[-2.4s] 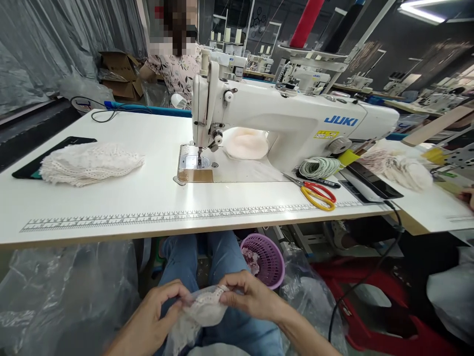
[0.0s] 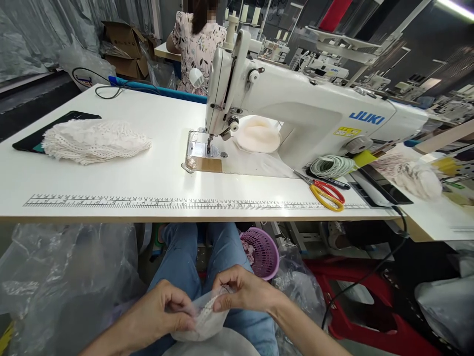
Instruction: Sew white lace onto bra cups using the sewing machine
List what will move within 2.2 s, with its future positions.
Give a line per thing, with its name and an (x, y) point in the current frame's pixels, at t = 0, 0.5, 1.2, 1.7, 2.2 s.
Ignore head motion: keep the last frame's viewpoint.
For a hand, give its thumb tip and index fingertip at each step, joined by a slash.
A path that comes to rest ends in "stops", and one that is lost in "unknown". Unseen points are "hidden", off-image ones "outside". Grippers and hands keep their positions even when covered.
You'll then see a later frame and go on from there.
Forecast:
white lace-trimmed bra cup: (204, 316) (207, 310) (211, 309) stops
left hand: (199, 325)/(200, 328) (201, 315)/(194, 325) (211, 305)/(198, 321) (220, 304)/(204, 315) (222, 303)/(201, 312)

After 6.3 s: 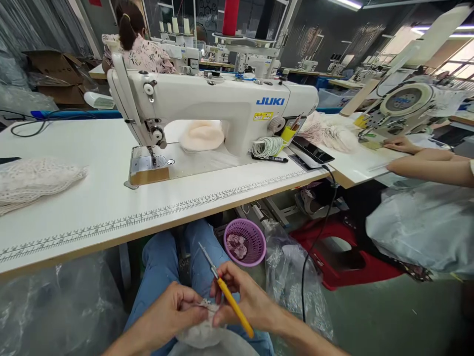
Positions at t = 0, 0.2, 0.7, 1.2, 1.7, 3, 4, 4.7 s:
white lace-trimmed bra cup: (201, 326) (201, 327) (199, 323) (197, 320) (197, 316) (197, 314) (197, 321) (198, 321)
red and yellow scissors: (226, 292) (211, 290) (234, 290) (238, 314) (236, 312) (236, 310) (236, 315) (236, 316)
left hand: (213, 310)/(202, 331) (213, 313)/(199, 334) (203, 310)/(203, 327) (204, 306)/(200, 325) (202, 299)/(198, 322) (206, 296)/(202, 319) (208, 306)/(201, 324) (209, 304)/(202, 325)
right hand: (213, 331)/(221, 284) (196, 317)/(211, 282) (222, 315)/(230, 282) (240, 340)/(238, 305) (236, 335)/(238, 303) (230, 333)/(241, 306) (229, 340)/(237, 307) (230, 342)/(238, 307)

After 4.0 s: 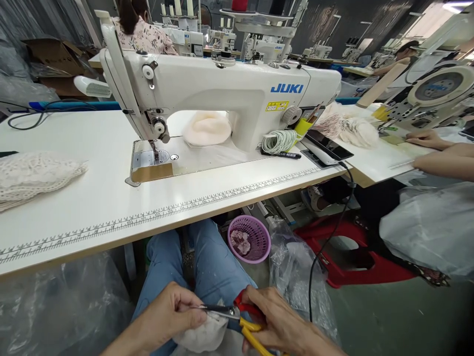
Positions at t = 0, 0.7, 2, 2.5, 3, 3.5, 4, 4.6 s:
white lace-trimmed bra cup: (203, 331) (203, 332) hidden (207, 289) (190, 315) (180, 326) (180, 332) (179, 329)
red and yellow scissors: (243, 319) (242, 320) (274, 182) (280, 171) stops
right hand: (237, 350)/(244, 313) (237, 352)/(245, 313) (281, 186)/(285, 180) (233, 236)/(233, 222) (194, 326)/(207, 299) (180, 330)/(195, 308) (178, 326)/(189, 314) (197, 307)/(207, 300)

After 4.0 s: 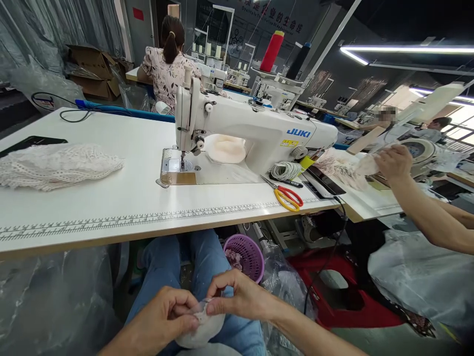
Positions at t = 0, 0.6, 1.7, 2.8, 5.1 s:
white lace-trimmed bra cup: (200, 324) (196, 324) (200, 322) (196, 325) (95, 196)
left hand: (203, 318)/(198, 326) (191, 324)/(195, 328) (197, 322)/(199, 329) (186, 330)/(191, 338) (41, 206)/(94, 191)
right hand: (205, 314)/(207, 310) (217, 303)/(221, 301) (214, 300)/(219, 298) (211, 304)/(213, 305) (104, 156)/(117, 166)

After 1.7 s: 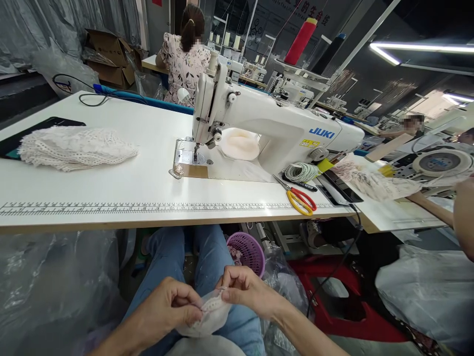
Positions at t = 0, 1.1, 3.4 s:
white lace-trimmed bra cup: (207, 315) (203, 318) (116, 180)
left hand: (205, 315)/(205, 321) (193, 322)/(198, 330) (65, 186)/(113, 175)
right hand: (224, 296)/(227, 294) (220, 299)/(220, 300) (128, 139)/(138, 152)

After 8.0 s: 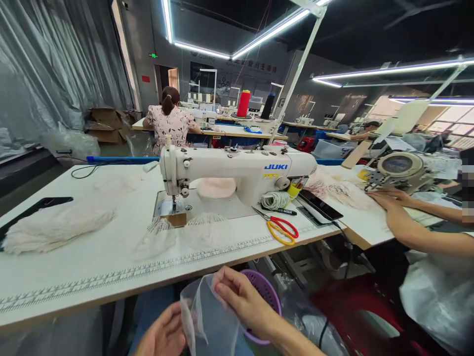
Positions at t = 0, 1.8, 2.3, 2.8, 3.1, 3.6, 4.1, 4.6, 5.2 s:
sheer mesh cup piece: (209, 316) (155, 246) hidden hidden hidden hidden hidden hidden (162, 238)
sheer mesh cup piece: hidden hidden hidden (210, 192) (211, 191) (217, 188) (238, 186) (304, 229) (248, 316)
left hand: (179, 325)/(194, 308) (132, 224)/(132, 233) unknown
right hand: (215, 284)/(216, 293) (166, 239)/(167, 247) (212, 193)/(213, 184) (215, 188)/(217, 189) (218, 184)/(219, 186) (230, 184)/(225, 185) (255, 190)/(250, 194) (330, 228)/(315, 239) (261, 309)/(247, 274)

